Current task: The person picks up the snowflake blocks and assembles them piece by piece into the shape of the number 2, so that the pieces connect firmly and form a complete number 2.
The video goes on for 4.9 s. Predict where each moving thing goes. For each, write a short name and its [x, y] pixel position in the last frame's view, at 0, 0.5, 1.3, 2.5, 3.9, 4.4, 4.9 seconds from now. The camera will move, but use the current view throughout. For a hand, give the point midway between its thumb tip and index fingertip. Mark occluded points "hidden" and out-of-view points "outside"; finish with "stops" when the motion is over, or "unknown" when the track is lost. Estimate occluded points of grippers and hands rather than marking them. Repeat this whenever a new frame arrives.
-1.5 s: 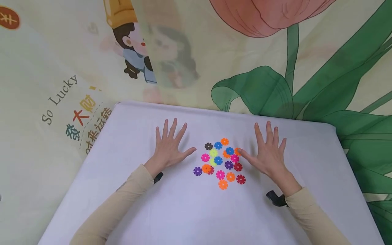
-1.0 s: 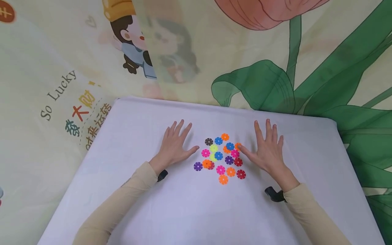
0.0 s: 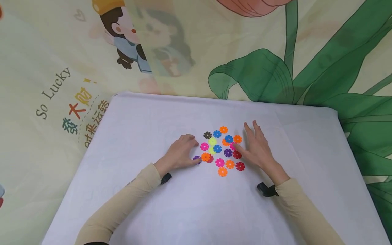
purple snowflake block: [197, 159] [197, 159] [197, 157] [201, 144] [205, 142] [202, 141] [192, 141]
blue snowflake block: [228, 139] [228, 139] [228, 139] [227, 139] [211, 143] [209, 142] [199, 141]
left hand: [199, 153] [198, 159] [198, 159] [202, 146] [204, 144] [204, 143] [199, 143]
right hand: [240, 135] [237, 137] [235, 140] [226, 139] [212, 141] [210, 141] [207, 133]

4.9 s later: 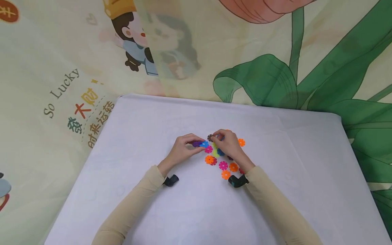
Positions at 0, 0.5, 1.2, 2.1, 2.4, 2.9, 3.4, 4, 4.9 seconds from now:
left hand: [204, 146] [202, 145] [201, 144] [201, 143] [201, 142] [202, 141] [204, 138] [205, 138] [207, 139]

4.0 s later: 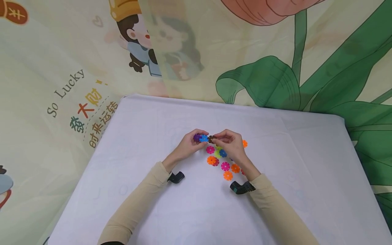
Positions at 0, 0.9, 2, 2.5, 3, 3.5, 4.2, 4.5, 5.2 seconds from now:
neon yellow snowflake block: hidden hidden [219, 145] [221, 144] [222, 145] [221, 147] [216, 137] stops
right hand: [212, 138] [213, 140] [219, 142] [217, 144] [218, 146] [218, 147] [217, 134] stops

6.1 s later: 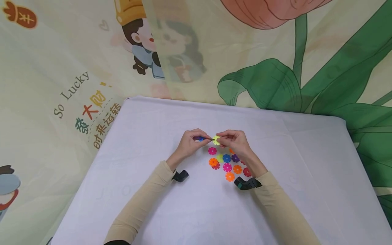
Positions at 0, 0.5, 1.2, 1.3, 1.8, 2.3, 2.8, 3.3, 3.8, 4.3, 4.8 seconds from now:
neon yellow snowflake block: [216, 140] [215, 138] [211, 137] [211, 137] [212, 136] [210, 134] [210, 134] [210, 134] [210, 136] stops
blue snowflake block: hidden hidden [227, 139] [227, 139] [225, 143] [220, 139] [217, 137] [217, 138] [215, 139] [216, 142] [216, 142]
left hand: [210, 141] [207, 139] [203, 139] [203, 139] [203, 139] [202, 137] [203, 137] [203, 138] [205, 135] [207, 138] [208, 139]
right hand: [216, 137] [218, 134] [229, 140] [227, 140] [225, 142] [220, 139] [217, 139] [215, 139] [215, 141] [214, 145] [214, 146]

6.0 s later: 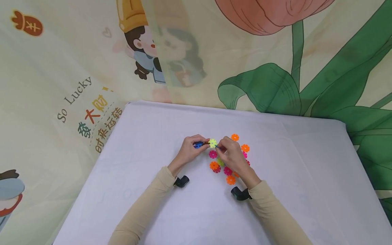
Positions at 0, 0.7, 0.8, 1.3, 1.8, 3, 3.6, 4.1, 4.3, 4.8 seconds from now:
purple snowflake block: hidden hidden hidden [194, 138] [192, 133] [188, 126] stops
blue snowflake block: [198, 145] [193, 141] [194, 140] [201, 138] [200, 133] [195, 128] stops
brown snowflake block: [206, 143] [201, 138] [202, 138] [208, 137] [207, 133] [201, 130] stops
neon yellow snowflake block: [212, 143] [207, 138] [208, 138] [215, 135] [214, 133] [207, 131] stops
blue snowflake block: [217, 147] [213, 141] [214, 141] [221, 140] [218, 139] [211, 139] [211, 137] stops
pink snowflake block: [213, 154] [213, 154] [213, 154] [213, 154] [213, 154] [213, 155] [213, 146] [215, 143] stops
left hand: [209, 144] [204, 139] [205, 140] [208, 137] [210, 137] [206, 133] stops
right hand: [216, 150] [213, 143] [213, 144] [220, 142] [218, 142] [211, 155] [214, 144] [217, 141] stops

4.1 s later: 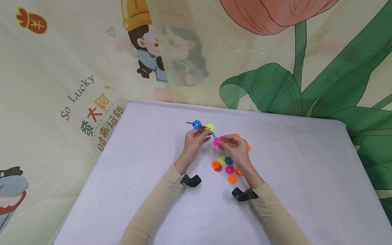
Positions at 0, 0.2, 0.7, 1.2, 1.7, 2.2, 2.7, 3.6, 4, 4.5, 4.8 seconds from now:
purple snowflake block: [189, 122] [189, 125] [189, 123] [190, 125] [190, 127] [190, 129] [190, 131] [182, 125] [183, 125] stops
orange snowflake block: [216, 165] [216, 165] [216, 165] [216, 165] [216, 165] [216, 165] [216, 165] [216, 165] [214, 167] [216, 157] [217, 146]
right hand: [219, 140] [219, 139] [219, 139] [218, 138] [219, 138] [220, 139] [219, 139] [215, 151] [214, 168] [216, 157] [218, 141]

